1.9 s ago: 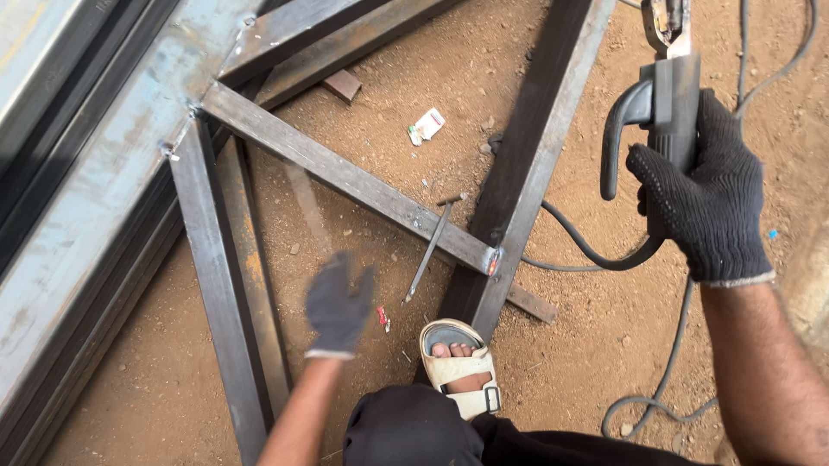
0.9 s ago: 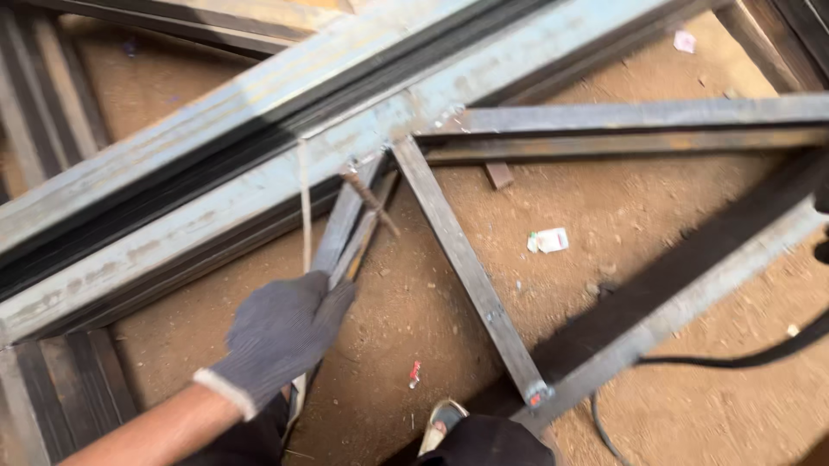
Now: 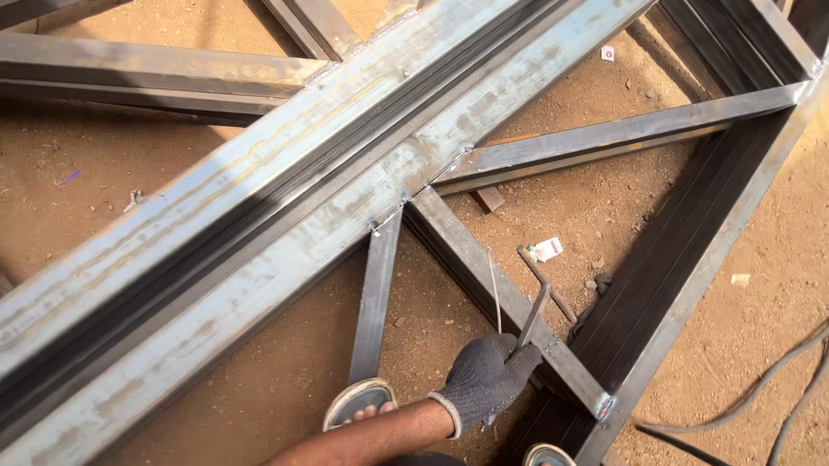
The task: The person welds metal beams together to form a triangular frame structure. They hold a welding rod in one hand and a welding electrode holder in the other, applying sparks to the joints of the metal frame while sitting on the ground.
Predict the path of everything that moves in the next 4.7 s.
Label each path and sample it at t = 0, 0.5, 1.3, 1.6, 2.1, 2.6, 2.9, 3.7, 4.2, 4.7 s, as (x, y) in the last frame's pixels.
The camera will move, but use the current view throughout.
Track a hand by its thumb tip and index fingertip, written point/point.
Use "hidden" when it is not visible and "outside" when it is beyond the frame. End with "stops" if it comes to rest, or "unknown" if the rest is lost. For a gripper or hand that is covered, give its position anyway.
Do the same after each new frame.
welding electrode holder: hidden (583, 144) outside outside outside (649, 66) (650, 101) (616, 161) (630, 290) (563, 144)
T-shaped metal chipping hammer: (538, 308) (371, 253) (261, 80) (283, 96) (329, 117) (307, 106) (313, 95) (318, 99) (337, 130) (379, 111)
thin welding rod: (495, 293) (344, 266) (184, 54) (226, 73) (277, 88) (257, 77) (259, 68) (267, 75) (298, 96) (358, 69)
left hand: (538, 352)/(520, 374) (388, 298)/(389, 326) (256, 121)/(247, 134) (277, 117)/(269, 130) (322, 126)/(313, 146) (300, 120)/(286, 145) (303, 111)/(288, 136) (323, 128)/(307, 141) (325, 149)/(313, 157) (367, 128)/(359, 134)
right hand: (652, 255)/(663, 223) (565, 171)/(596, 132) outside outside outside (627, 65)/(661, 65) (629, 91)/(664, 103) (580, 167)/(650, 158) (621, 270)/(670, 288) (519, 132)/(599, 151)

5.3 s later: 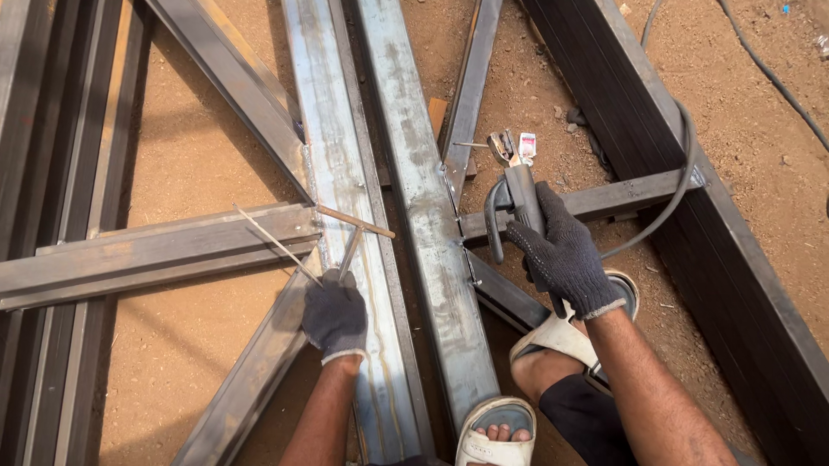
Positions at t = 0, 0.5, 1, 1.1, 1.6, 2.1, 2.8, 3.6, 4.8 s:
welding electrode holder: (522, 201) (556, 165) (726, 116) (742, 128) outside outside outside (547, 212) (520, 244)
T-shaped metal chipping hammer: (351, 249) (333, 239) stops
thin welding rod: (278, 245) (273, 232) (241, 181) (188, 148) hidden outside (325, 436) (468, 264) (439, 269)
left hand: (353, 278)/(337, 282) (334, 278)/(320, 275) (300, 245)/(293, 238) (278, 227)/(256, 212) unknown
right hand: (507, 223)/(542, 180) (552, 208)/(584, 149) (709, 194)/(777, 88) (720, 210)/(803, 97) (769, 304)/outside (813, 316)/outside outside (542, 243)/(571, 198) (511, 278)/(541, 242)

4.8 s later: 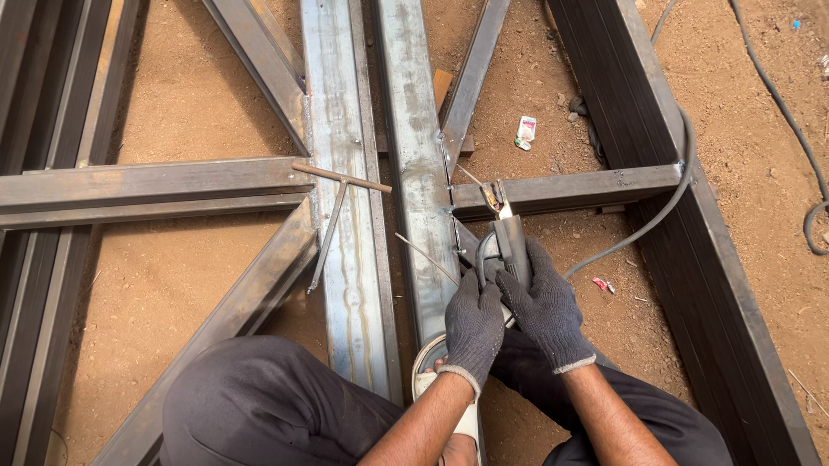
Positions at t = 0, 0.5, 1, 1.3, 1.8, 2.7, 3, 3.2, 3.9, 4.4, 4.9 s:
welding electrode holder: (509, 242) (505, 247) (497, 248) (496, 245) (499, 248) (499, 249) (501, 249) (556, 216) (618, 229) (640, 237) (629, 238)
thin welding rod: (427, 259) (425, 271) (421, 274) (418, 273) (421, 277) (421, 279) (424, 277) (417, 233) (419, 113) (356, 177) (357, 161)
left hand: (492, 282)/(471, 268) (493, 289)/(483, 279) (491, 294)/(479, 286) (487, 292)/(489, 290) (492, 294)/(482, 285) (493, 295)/(482, 285) (494, 299)/(488, 291) (485, 275)/(480, 253) (411, 189)/(412, 192) (319, 176)/(312, 179) (292, 65)/(288, 56)
right hand: (496, 274)/(530, 242) (497, 279)/(529, 245) (492, 281)/(522, 246) (490, 279)/(522, 244) (495, 283)/(525, 246) (496, 285)/(524, 249) (496, 281)/(524, 243) (540, 260)/(567, 221) (590, 269)/(635, 229) (610, 274)/(660, 241) (605, 269)/(656, 234)

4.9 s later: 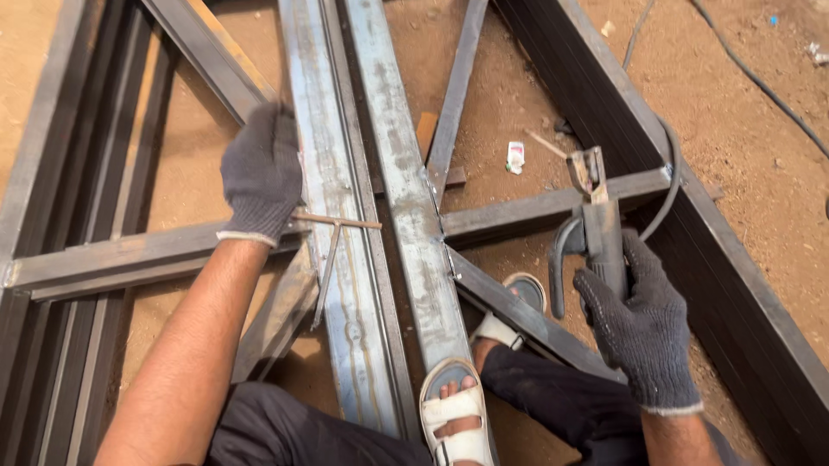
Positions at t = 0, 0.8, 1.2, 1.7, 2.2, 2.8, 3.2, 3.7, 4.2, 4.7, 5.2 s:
welding electrode holder: (601, 239) (605, 251) (600, 252) (604, 242) (589, 258) (605, 260) (595, 242) (589, 252) (583, 278) (579, 240) (586, 246)
thin welding rod: (355, 200) (354, 178) (347, 207) (353, 128) (358, 155) (346, 114) (344, 198) (382, 107) (352, 166) (327, 214) (358, 187)
left hand: (284, 126)/(284, 120) (318, 203)/(314, 207) (313, 212)/(308, 214) (326, 201)/(325, 207) (324, 203)/(324, 214) (318, 169)/(323, 179) (312, 201)/(305, 208) (324, 159)/(329, 170) (300, 193)/(288, 203) (287, 228)/(281, 237) (303, 205)/(292, 206)
right hand: (579, 271)/(629, 233) (582, 292)/(633, 259) (580, 293)/(637, 260) (579, 293)/(628, 260) (566, 296)/(616, 264) (580, 298)/(631, 267) (576, 285)/(623, 253) (573, 296)/(619, 260) (566, 298)/(614, 262) (559, 285)/(603, 248) (566, 289)/(614, 251)

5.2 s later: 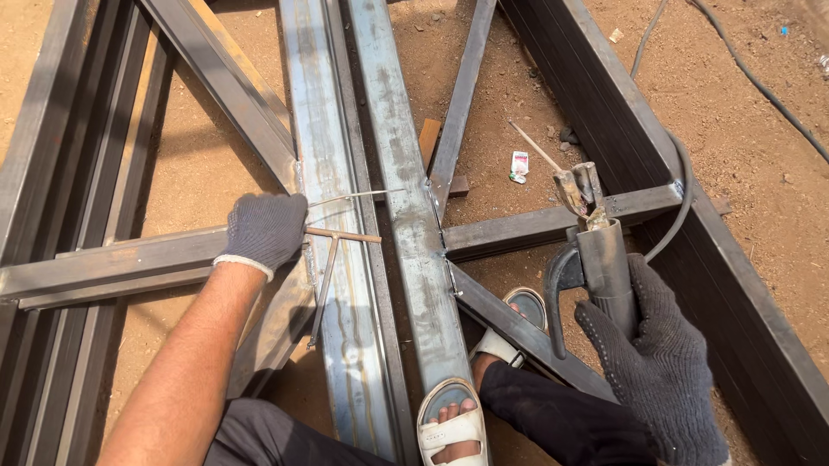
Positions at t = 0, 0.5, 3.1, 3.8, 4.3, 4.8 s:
welding electrode holder: (601, 261) (608, 260) (769, 425) (779, 450) outside outside
T-shaped metal chipping hammer: (326, 274) (326, 274) (326, 274) (370, 294) (488, 256) (507, 248)
thin welding rod: (355, 195) (323, 104) (365, 172) (281, 239) (406, 259) (453, 289)
left hand: (297, 217)/(286, 218) (291, 177)/(282, 189) (319, 227)/(316, 241) (316, 293)/(324, 289) (426, 305)/(433, 304) (456, 313)/(460, 335)
right hand: (581, 309)/(632, 266) (579, 304)/(625, 268) (771, 378)/(794, 385) (347, 341)/(372, 328) (501, 282)/(508, 293) (521, 289)/(524, 287)

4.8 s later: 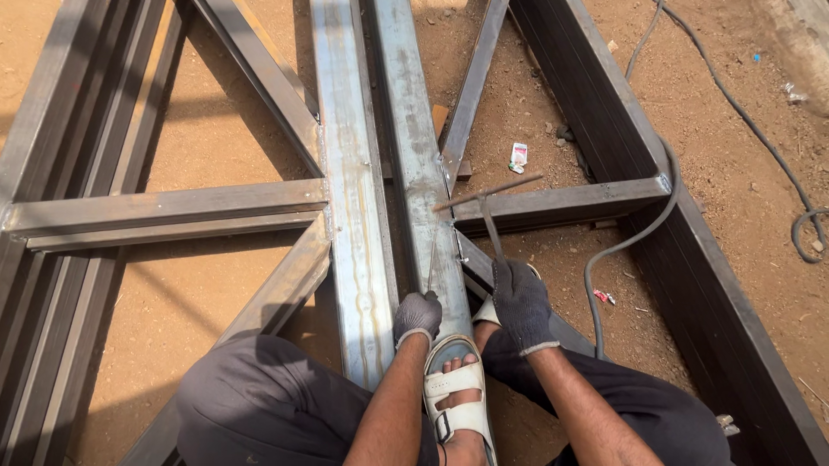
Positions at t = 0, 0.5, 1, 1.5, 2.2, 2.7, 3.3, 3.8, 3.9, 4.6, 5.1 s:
T-shaped metal chipping hammer: (490, 220) (495, 219) (475, 230) (462, 236) (463, 234) (466, 229) (458, 226) (483, 197) (454, 217) (459, 236) (457, 229)
thin welding rod: (431, 263) (428, 248) (426, 264) (432, 267) (430, 250) (430, 238) (425, 243) (426, 243) (426, 255) (429, 264) (430, 256)
right hand: (499, 261)/(501, 261) (486, 265)/(494, 269) (480, 264)/(490, 268) (475, 263)/(487, 270) (472, 268)/(486, 274) (476, 271)/(489, 277) (471, 263)/(485, 268) (476, 244)/(485, 248) (472, 246)/(485, 250) (470, 259)/(483, 267) (477, 258)/(489, 267)

